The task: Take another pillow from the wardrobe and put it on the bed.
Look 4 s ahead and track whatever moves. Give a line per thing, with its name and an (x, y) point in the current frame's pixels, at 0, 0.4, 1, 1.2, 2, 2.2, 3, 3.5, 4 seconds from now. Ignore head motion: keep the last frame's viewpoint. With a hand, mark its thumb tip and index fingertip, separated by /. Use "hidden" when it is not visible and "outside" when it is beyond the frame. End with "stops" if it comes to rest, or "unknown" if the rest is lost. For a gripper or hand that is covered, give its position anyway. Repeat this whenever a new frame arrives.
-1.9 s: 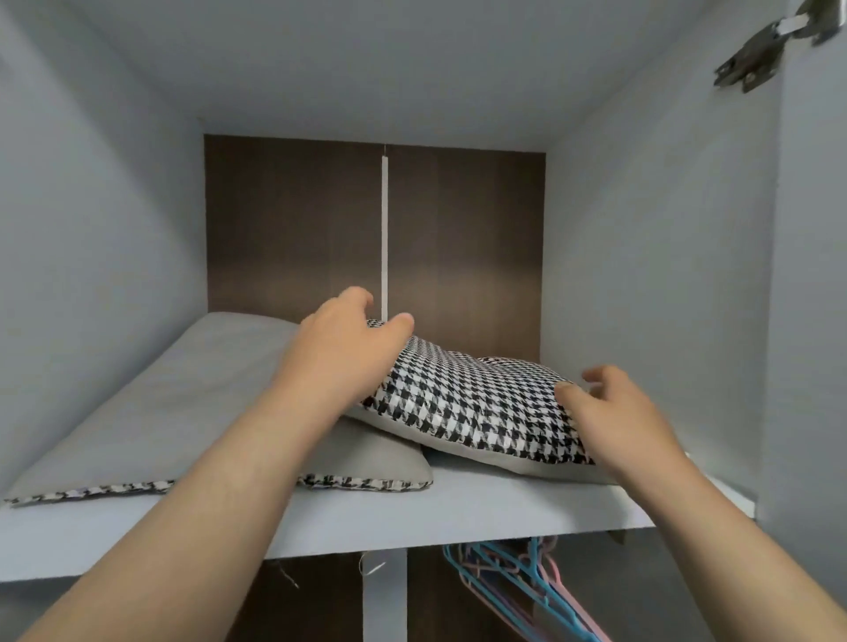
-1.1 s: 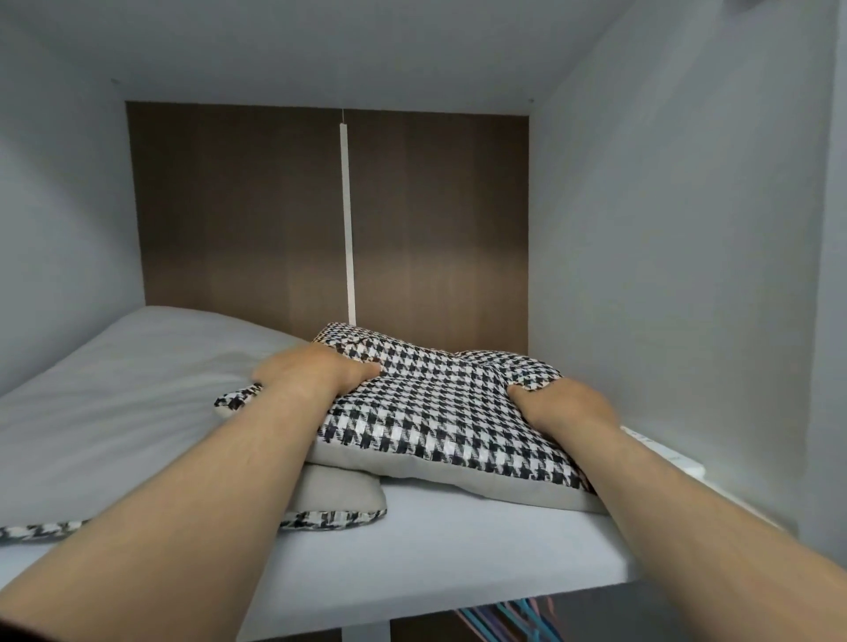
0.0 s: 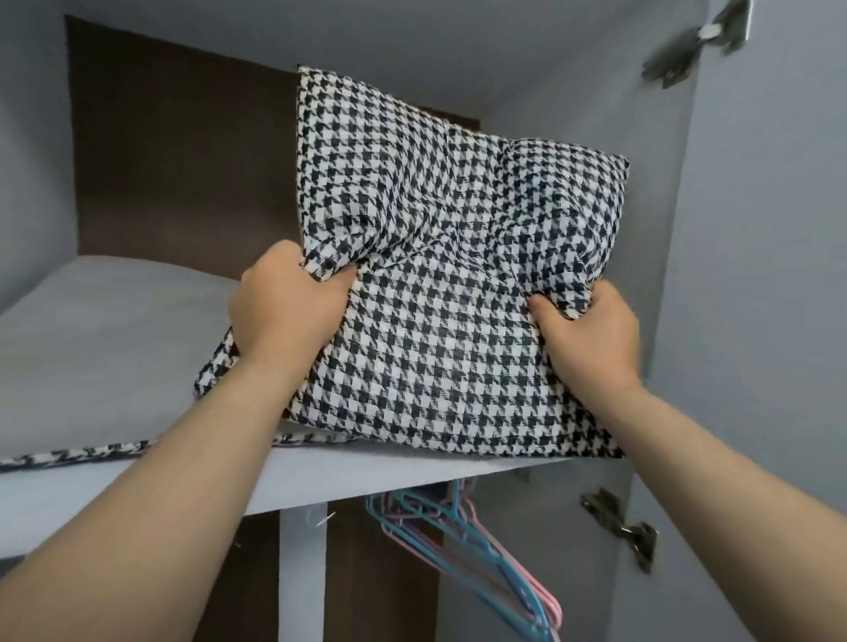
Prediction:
black and white houndstooth pillow: (443, 278) (515, 403) outside outside hidden hidden hidden hidden hidden
left hand: (352, 258)/(313, 280) (388, 407)/(332, 441) unknown
right hand: (535, 293)/(561, 291) (709, 418)/(744, 421) unknown

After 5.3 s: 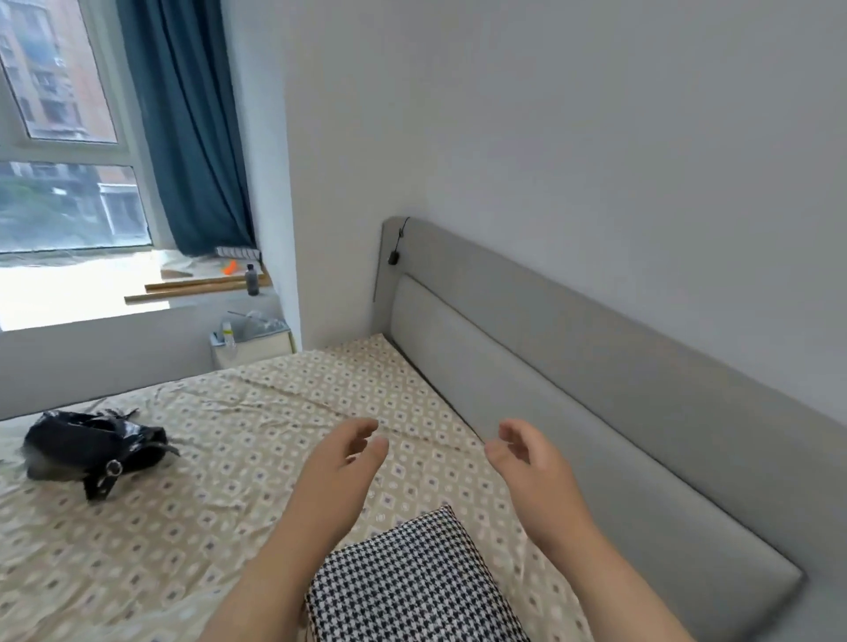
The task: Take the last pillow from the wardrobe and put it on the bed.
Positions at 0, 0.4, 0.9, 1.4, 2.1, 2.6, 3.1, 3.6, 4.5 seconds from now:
left hand: (382, 433)/(383, 415) (640, 513)/(650, 486) unknown
right hand: (485, 438)/(494, 416) (843, 606)/outside unknown

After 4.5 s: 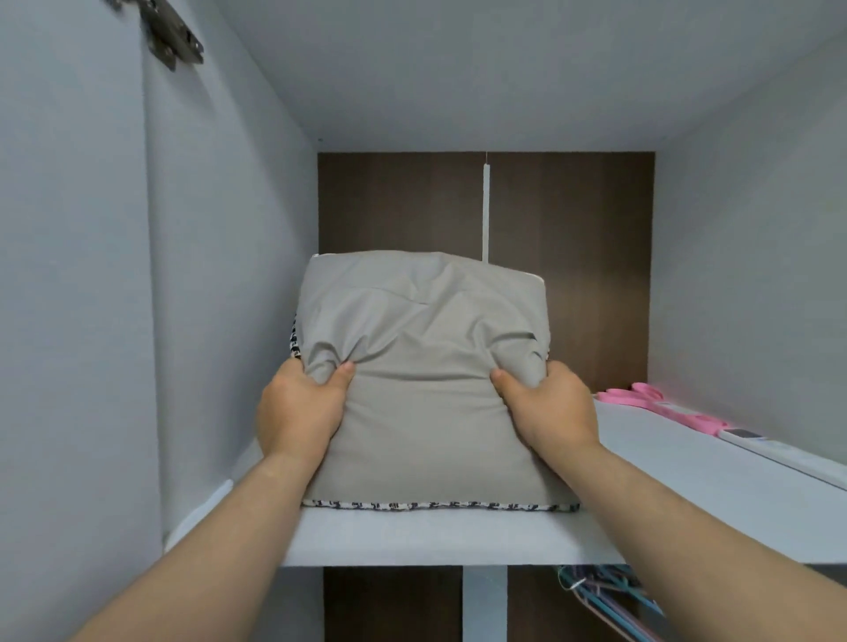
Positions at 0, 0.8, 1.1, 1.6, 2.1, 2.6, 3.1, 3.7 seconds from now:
grey pillow with houndstooth edge: (426, 381) outside hidden hidden hidden hidden hidden hidden
right hand: (497, 366)/(526, 379) outside outside unknown

